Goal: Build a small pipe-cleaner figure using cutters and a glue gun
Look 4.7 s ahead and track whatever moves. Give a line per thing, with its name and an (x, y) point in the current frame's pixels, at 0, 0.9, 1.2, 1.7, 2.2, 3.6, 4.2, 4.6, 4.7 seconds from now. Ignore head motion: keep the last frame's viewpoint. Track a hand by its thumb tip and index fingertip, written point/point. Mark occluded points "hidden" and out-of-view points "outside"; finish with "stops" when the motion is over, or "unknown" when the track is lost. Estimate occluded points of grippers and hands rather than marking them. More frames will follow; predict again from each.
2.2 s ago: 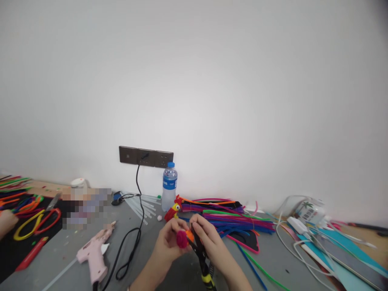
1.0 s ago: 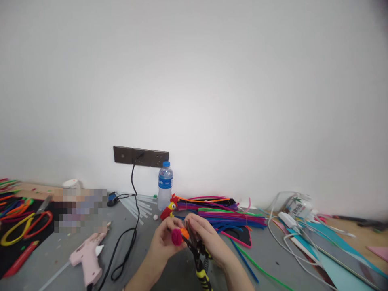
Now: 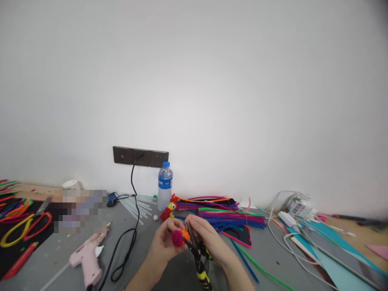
left hand: (188, 245)/(176, 238) (189, 246)/(177, 238) (189, 245)/(176, 238) (188, 246)/(177, 238) (187, 247)/(177, 238) (186, 247)/(176, 240) (188, 251)/(177, 243) stops

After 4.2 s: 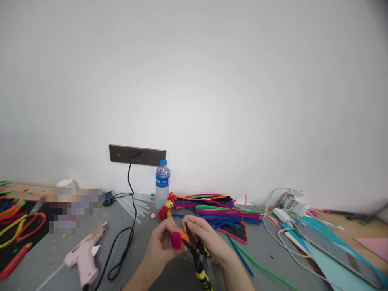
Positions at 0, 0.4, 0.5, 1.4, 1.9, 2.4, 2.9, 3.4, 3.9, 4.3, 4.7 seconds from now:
orange and magenta pipe-cleaner figure: (179, 239) (179, 240) (180, 241) (177, 235) (176, 231) (176, 232) (175, 234) (172, 221) (175, 218) stops
black and yellow pliers: (199, 259) (200, 260) (200, 260) (197, 255) (195, 254) (195, 254) (194, 255) (197, 251) (197, 247) (194, 247) (193, 247)
left hand: (185, 248)/(174, 240) (186, 249)/(175, 241) (186, 250)/(176, 241) (183, 242)/(171, 237) (182, 238)/(169, 234) (183, 240)/(177, 226) (182, 237)/(171, 236) (176, 226)/(173, 212) (174, 222)/(174, 214) (176, 222)/(168, 229) (176, 224)/(171, 228)
right hand: (185, 223)/(187, 233) (188, 220)/(189, 234) (188, 221)/(188, 234) (185, 219)/(188, 228) (185, 218)/(188, 227) (182, 222)/(189, 230) (182, 220)/(190, 228) (189, 216)/(195, 224) (191, 212)/(196, 222) (187, 214)/(193, 223) (186, 215)/(192, 223)

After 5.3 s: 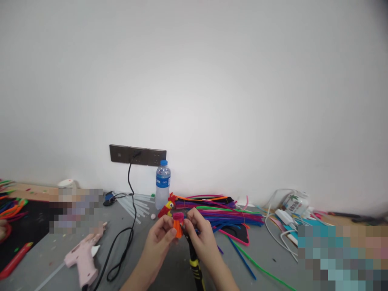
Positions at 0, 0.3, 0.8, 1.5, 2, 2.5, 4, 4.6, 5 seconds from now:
orange and magenta pipe-cleaner figure: (178, 224) (178, 225) (178, 226) (177, 227) (176, 225) (176, 225) (176, 223) (171, 221) (182, 217)
black and yellow pliers: (193, 253) (193, 254) (194, 254) (192, 255) (191, 254) (191, 253) (268, 263) (275, 260) (275, 260)
left hand: (174, 227)/(172, 230) (174, 228)/(174, 223) (175, 232)/(176, 224) (177, 233)/(169, 234) (178, 232)/(171, 234) (178, 233)/(171, 234) (175, 228)/(171, 216) (172, 224)/(162, 229) (172, 222)/(168, 233)
right hand: (185, 219)/(191, 229) (188, 217)/(190, 229) (189, 217)/(191, 231) (186, 218)/(185, 228) (186, 218)/(185, 229) (184, 217)/(186, 230) (260, 224)/(267, 228) (176, 219)/(172, 222) (181, 217)/(177, 213)

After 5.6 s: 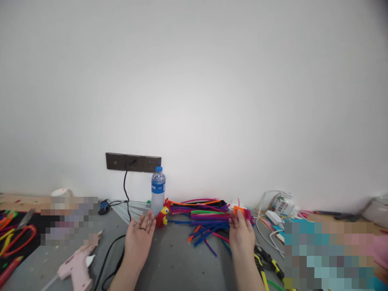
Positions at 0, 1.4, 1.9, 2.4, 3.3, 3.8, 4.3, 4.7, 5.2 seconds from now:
orange and magenta pipe-cleaner figure: (241, 213) (174, 226) (174, 228) (181, 250) (178, 251) stops
magenta pipe cleaner: hidden hidden (212, 220) (212, 210) (176, 212) (183, 190) (181, 183) (205, 215) (191, 241)
bundle of multicolored pipe cleaners: (218, 217) (218, 217) (218, 217) (218, 217) (227, 229) (224, 227) stops
left hand: (138, 219)/(142, 216) (172, 230)/(168, 227) (176, 235)/(171, 231) (180, 253)/(180, 251) (153, 216)/(150, 220) (167, 222)/(167, 223) (169, 224)/(170, 225) (173, 228)/(173, 234) (171, 230)/(171, 228)
right hand: (236, 209)/(236, 210) (212, 216)/(204, 214) (207, 226)/(204, 224) (207, 211)/(203, 209) (198, 217)/(195, 218) (190, 216)/(189, 232) (197, 210)/(193, 205) (217, 206)/(207, 206) (187, 216)/(197, 230)

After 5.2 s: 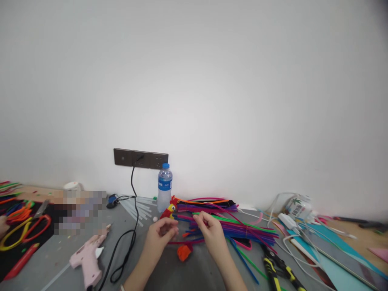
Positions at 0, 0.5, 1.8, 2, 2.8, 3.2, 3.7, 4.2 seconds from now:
magenta pipe cleaner: (199, 240) (216, 233) (183, 239) (184, 238) (192, 216) (198, 224) (196, 219) (197, 234)
left hand: (178, 227)/(177, 226) (182, 249)/(185, 244) (175, 224)/(173, 229) (176, 224)/(173, 229) (169, 216)/(164, 219) (176, 223)/(171, 234) (177, 222)/(171, 233) (186, 241)/(179, 246)
right hand: (195, 214)/(205, 229) (211, 209)/(211, 217) (182, 230)/(188, 238) (182, 232)/(188, 239) (207, 236)/(194, 212) (181, 227)/(179, 228) (207, 211)/(204, 214) (215, 207)/(212, 223)

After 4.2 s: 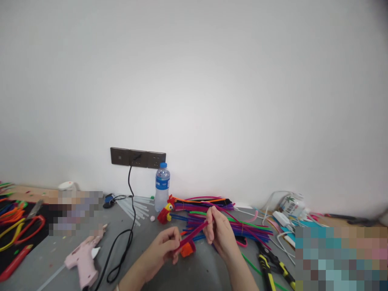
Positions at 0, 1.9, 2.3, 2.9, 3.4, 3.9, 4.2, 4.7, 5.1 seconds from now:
black and yellow pliers: (267, 259) hidden (198, 237) (186, 234) (185, 234) (186, 233) (187, 233) (215, 218) (214, 225)
magenta pipe cleaner: (194, 233) (171, 214) (171, 214) (165, 216) (165, 215) (171, 214) (172, 216) (173, 216) (174, 219)
left hand: (183, 240)/(176, 245) (172, 220)/(173, 230) (171, 220)/(173, 228) (169, 218)/(173, 221) (168, 217)/(172, 219) (170, 221)/(175, 223) (171, 221)/(176, 224) (171, 222)/(175, 228) (174, 225)/(176, 231)

